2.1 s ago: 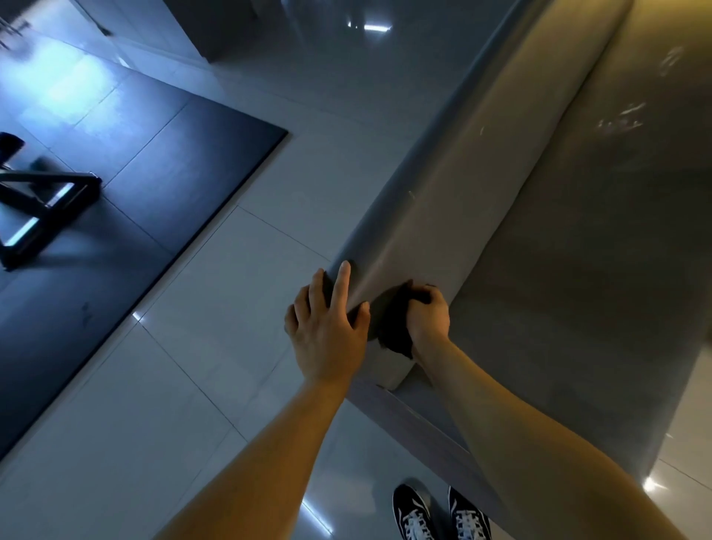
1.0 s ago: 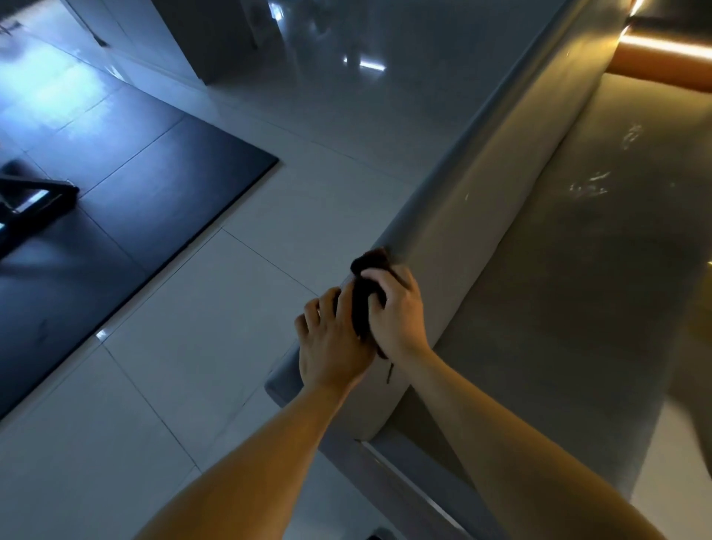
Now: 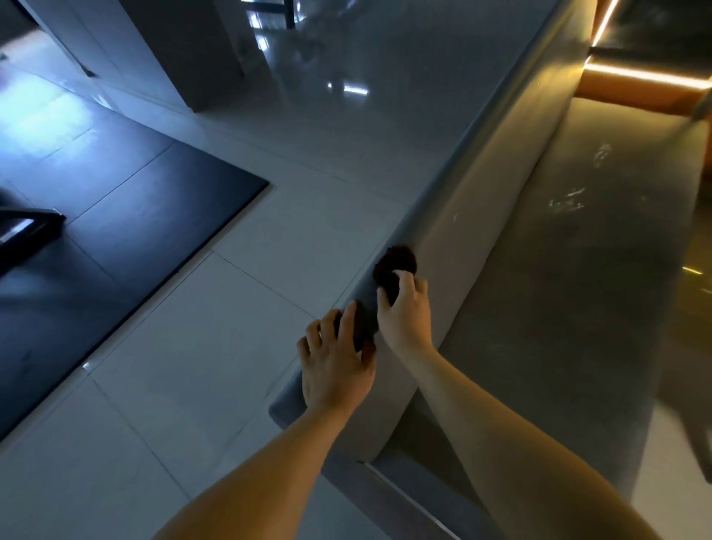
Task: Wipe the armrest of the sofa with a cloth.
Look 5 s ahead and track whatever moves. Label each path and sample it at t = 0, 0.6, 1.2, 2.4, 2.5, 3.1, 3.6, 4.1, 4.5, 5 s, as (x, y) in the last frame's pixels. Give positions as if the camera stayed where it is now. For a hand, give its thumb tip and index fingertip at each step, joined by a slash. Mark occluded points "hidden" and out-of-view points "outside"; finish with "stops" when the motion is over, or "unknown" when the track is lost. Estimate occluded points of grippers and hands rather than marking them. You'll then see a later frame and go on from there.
dark cleaning cloth: (392, 271) (388, 284) (362, 319) (357, 322) (360, 338) (437, 428) (472, 434) (484, 445) (479, 423) (496, 422)
left hand: (370, 341)/(348, 307) (367, 345)/(348, 307) (359, 358)/(348, 314) (353, 349)/(343, 310) (363, 358)/(348, 311) (428, 400)/(428, 399) (445, 394)/(447, 389) (483, 411)/(478, 398) (482, 430)/(471, 413) (497, 415)/(475, 413)
right hand: (381, 286)/(395, 271) (382, 295)/(386, 284) (369, 313)/(366, 306) (355, 335)/(347, 319) (360, 342)/(356, 320) (454, 416)/(465, 380) (517, 428)/(514, 412) (539, 433)/(531, 408) (489, 433)/(506, 403) (510, 422)/(524, 422)

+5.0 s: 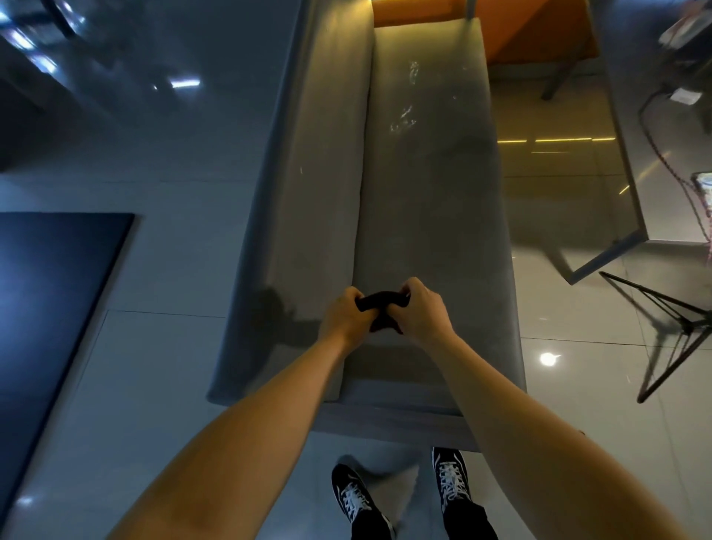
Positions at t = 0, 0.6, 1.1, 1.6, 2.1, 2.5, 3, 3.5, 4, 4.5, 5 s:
dark cleaning cloth: (383, 307) (350, 336) (288, 268) (290, 269) (338, 291) (326, 283) (343, 294) (280, 218) (325, 258) (294, 222) (345, 266)
left hand: (381, 303)/(366, 309) (326, 335)/(333, 322) (277, 286)/(259, 256) (280, 285)/(261, 254) (304, 279)/(297, 248) (303, 278)/(292, 246) (298, 279)/(288, 246) (281, 245)/(257, 217) (283, 244)/(255, 220) (282, 240)/(257, 217) (295, 227)/(286, 194)
right hand: (392, 303)/(401, 297) (358, 334)/(364, 316) (290, 270)/(289, 254) (297, 270)/(292, 251) (345, 290)/(340, 279) (331, 286)/(327, 267) (347, 297)/(342, 282) (277, 224)/(271, 204) (332, 252)/(327, 239) (300, 224)/(295, 208) (354, 257)/(350, 255)

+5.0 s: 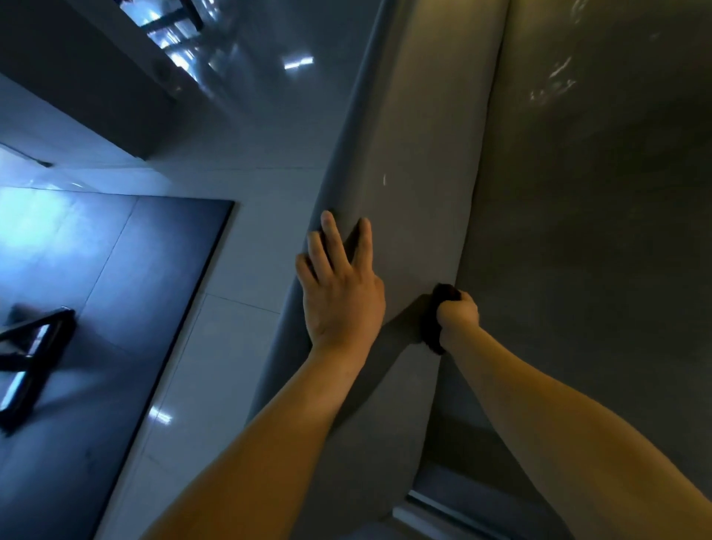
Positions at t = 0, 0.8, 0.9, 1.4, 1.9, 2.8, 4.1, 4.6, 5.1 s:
dark cleaning cloth: (438, 313) (397, 207) (372, 195) (403, 192) (350, 215) (384, 180) (344, 164) (353, 145) (354, 184)
left hand: (364, 274)/(353, 223) (351, 266)/(334, 222) (348, 264)/(323, 215) (349, 242)/(322, 202) (346, 233)/(321, 203) (355, 243)/(329, 194) (334, 225)/(314, 193) (330, 229)/(306, 191) (327, 228)/(312, 192)
right hand: (454, 302)/(447, 295) (405, 211)/(400, 185) (378, 196)/(370, 170) (411, 189)/(409, 160) (362, 223)/(342, 189) (394, 163)/(384, 164) (348, 154)/(334, 140) (358, 136)/(353, 127) (364, 165)/(354, 154)

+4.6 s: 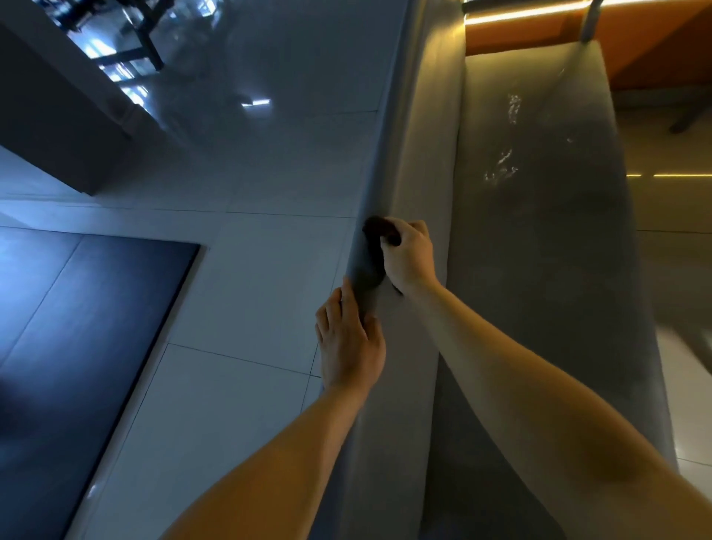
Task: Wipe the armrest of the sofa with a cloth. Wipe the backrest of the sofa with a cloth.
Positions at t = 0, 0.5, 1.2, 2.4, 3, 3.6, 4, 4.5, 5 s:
dark cleaning cloth: (378, 241) (382, 274) (404, 349) (451, 317) (440, 297) (408, 287) (388, 217) (380, 223) (443, 294)
left hand: (364, 313)/(340, 279) (363, 313)/(345, 280) (380, 323)/(361, 285) (428, 308)/(424, 276) (441, 320)/(425, 276) (404, 300)/(381, 250) (381, 272)/(358, 246) (377, 271)/(357, 246) (430, 286)/(411, 258)
right hand: (384, 235)/(377, 226) (391, 260)/(382, 250) (410, 346)/(404, 329) (459, 309)/(451, 307) (434, 311)/(427, 291) (415, 289)/(402, 270) (396, 219)/(385, 206) (389, 220)/(377, 210) (442, 285)/(424, 277)

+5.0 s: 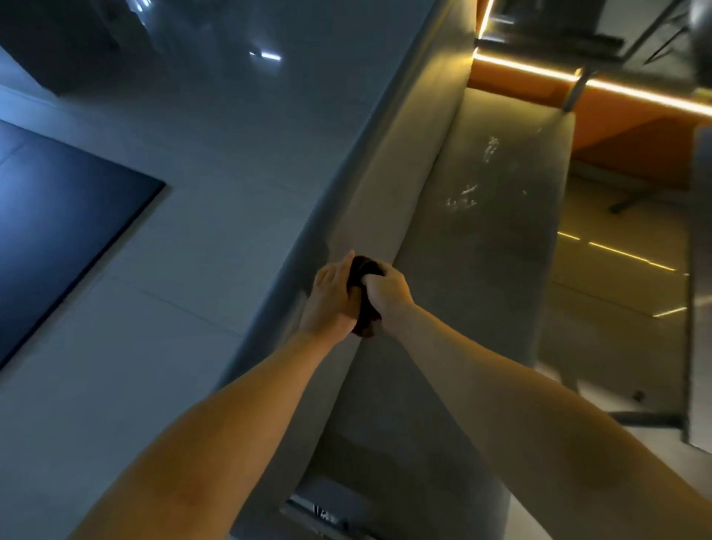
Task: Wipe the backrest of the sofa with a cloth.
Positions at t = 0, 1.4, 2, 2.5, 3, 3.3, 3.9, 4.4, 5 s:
dark cleaning cloth: (364, 287) (602, 427) (602, 261) (506, 183) (443, 108) (417, 95) (416, 111) (418, 103) (417, 105)
left hand: (354, 278)/(347, 251) (593, 420)/(582, 405) (594, 256)/(581, 250) (494, 185)/(485, 177) (445, 107)/(441, 96) (410, 92)/(397, 74) (405, 98)/(392, 82) stops
right hand: (365, 280)/(353, 270) (629, 410)/(606, 395) (612, 246)/(599, 246) (507, 179)/(490, 169) (448, 104)/(436, 93) (411, 95)/(411, 88) (413, 113)/(410, 106) (415, 103)/(413, 97) (414, 99)/(413, 97)

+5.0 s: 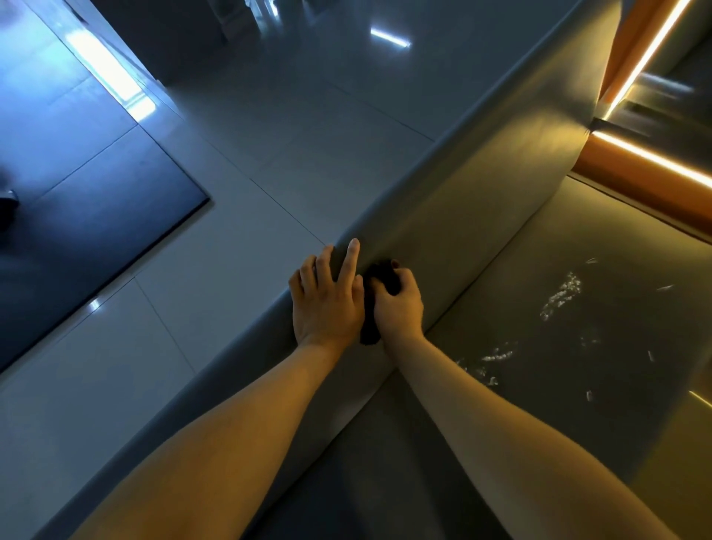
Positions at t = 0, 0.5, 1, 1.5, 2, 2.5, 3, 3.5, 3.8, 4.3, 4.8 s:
dark cleaning cloth: (378, 288) (377, 289) (378, 281) (414, 243) (400, 249) (250, 372) (150, 488) (144, 506) outside (235, 446) (371, 316)
left hand: (354, 278)/(344, 245) (353, 277)/(343, 245) (353, 279)/(344, 246) (348, 291)/(337, 249) (295, 349)/(272, 307) (209, 445)/(180, 401) (144, 523)/(110, 473) outside outside (212, 457)/(174, 422) (334, 340)/(327, 298)
right hand: (375, 279)/(376, 273) (370, 288)/(372, 275) (370, 290)/(371, 267) (403, 259)/(410, 233) (388, 266)/(400, 239) (246, 385)/(250, 359) (150, 499)/(154, 460) (137, 522)/(153, 471) outside (243, 442)/(217, 437) (385, 312)/(379, 294)

